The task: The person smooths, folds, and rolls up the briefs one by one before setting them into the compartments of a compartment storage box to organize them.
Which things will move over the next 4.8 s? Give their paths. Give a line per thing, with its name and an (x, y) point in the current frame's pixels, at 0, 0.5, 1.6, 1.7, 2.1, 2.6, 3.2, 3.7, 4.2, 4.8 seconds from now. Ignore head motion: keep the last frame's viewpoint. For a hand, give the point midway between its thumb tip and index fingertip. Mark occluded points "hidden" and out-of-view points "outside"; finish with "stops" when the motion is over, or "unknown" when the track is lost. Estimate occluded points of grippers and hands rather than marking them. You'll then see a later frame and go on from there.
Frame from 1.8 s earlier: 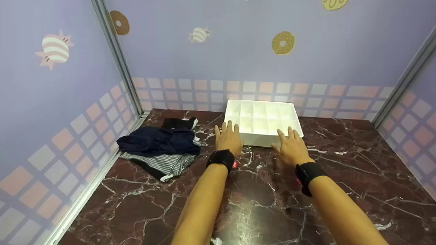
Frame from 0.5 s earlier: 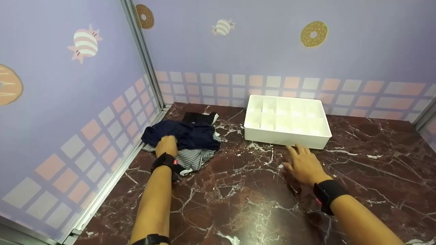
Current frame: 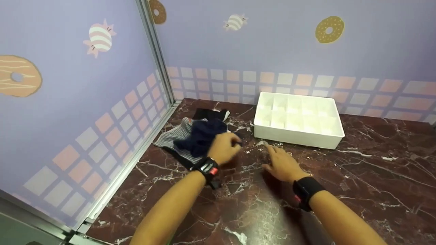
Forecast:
navy blue briefs: (201, 137) (255, 168) (275, 194) (275, 193) (275, 194) (279, 189) (280, 182) (279, 182) (279, 177) (288, 192)
left hand: (237, 141) (237, 154) (242, 168) (244, 167) (258, 187) (256, 176) (273, 165) (291, 173) (307, 202) outside
right hand: (261, 151) (281, 159) unknown

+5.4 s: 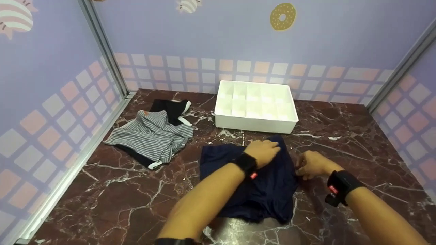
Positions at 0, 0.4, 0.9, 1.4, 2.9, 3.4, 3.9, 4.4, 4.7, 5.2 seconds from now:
navy blue briefs: (253, 182) (252, 181) (251, 180) (252, 181) (250, 175) (247, 169) (247, 167) (240, 166) (243, 166) (271, 159)
left hand: (272, 149) (273, 148) (257, 144) unknown
right hand: (295, 167) (299, 177) (293, 155) (267, 149) (264, 154) (269, 154) (246, 136) (207, 134) (215, 127) (265, 117)

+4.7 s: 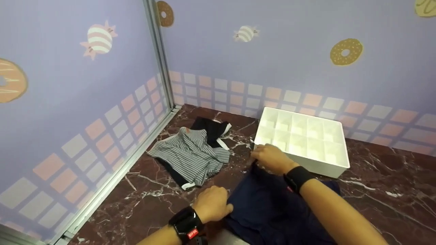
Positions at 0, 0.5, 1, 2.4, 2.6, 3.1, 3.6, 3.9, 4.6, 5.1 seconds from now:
navy blue briefs: (279, 210) (314, 212) (319, 213) (307, 222) (303, 218) (287, 199) (288, 200) (289, 197) (283, 204) (281, 208)
left hand: (227, 204) (302, 210) (346, 243) (262, 221) (263, 207) (260, 184) (260, 186) (265, 207) (258, 208) (255, 218)
right hand: (254, 158) (310, 159) (341, 181) (318, 191) (321, 195) (313, 197) (312, 202) (303, 218) (314, 236) (319, 237)

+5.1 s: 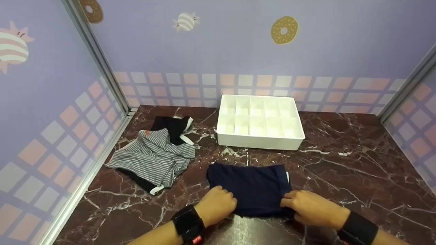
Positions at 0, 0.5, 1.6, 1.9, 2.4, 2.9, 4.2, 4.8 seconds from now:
navy blue briefs: (250, 189) (256, 194) (258, 186) (257, 184) (252, 181) (245, 182) (253, 189) (255, 187)
left hand: (227, 206) (225, 193) (233, 179) (230, 174) (226, 164) (224, 178) (235, 213) (251, 211)
right hand: (287, 207) (286, 198) (279, 170) (279, 169) (277, 167) (264, 177) (263, 165) (256, 167)

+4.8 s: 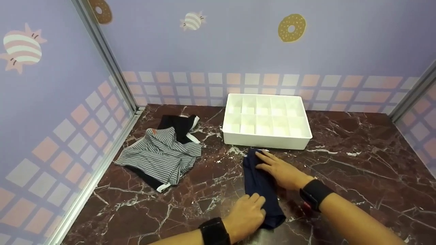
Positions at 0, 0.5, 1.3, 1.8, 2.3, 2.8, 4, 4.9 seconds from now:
navy blue briefs: (261, 186) (259, 187) (258, 180) (258, 181) (258, 180) (258, 176) stops
left hand: (256, 210) (252, 220) (254, 198) (255, 208) (252, 199) unknown
right hand: (262, 166) (264, 210) (265, 200) (266, 202) (260, 203) (261, 194) (263, 187) (259, 186)

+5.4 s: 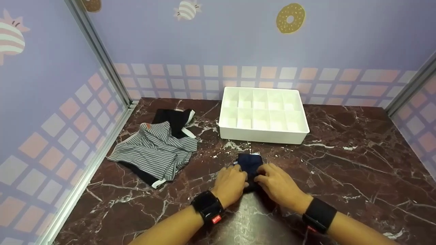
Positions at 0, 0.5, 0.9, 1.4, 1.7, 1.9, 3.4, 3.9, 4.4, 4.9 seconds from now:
navy blue briefs: (250, 171) (249, 168) (251, 177) (251, 177) (251, 183) (252, 187) (249, 170) (276, 112) stops
left hand: (243, 179) (241, 178) (241, 182) (243, 178) (243, 184) (242, 187) (245, 165) (238, 162) (234, 166) (228, 167)
right hand: (254, 179) (253, 177) (254, 177) (252, 180) (253, 179) (254, 180) (253, 168) (276, 113) (272, 113) (272, 122)

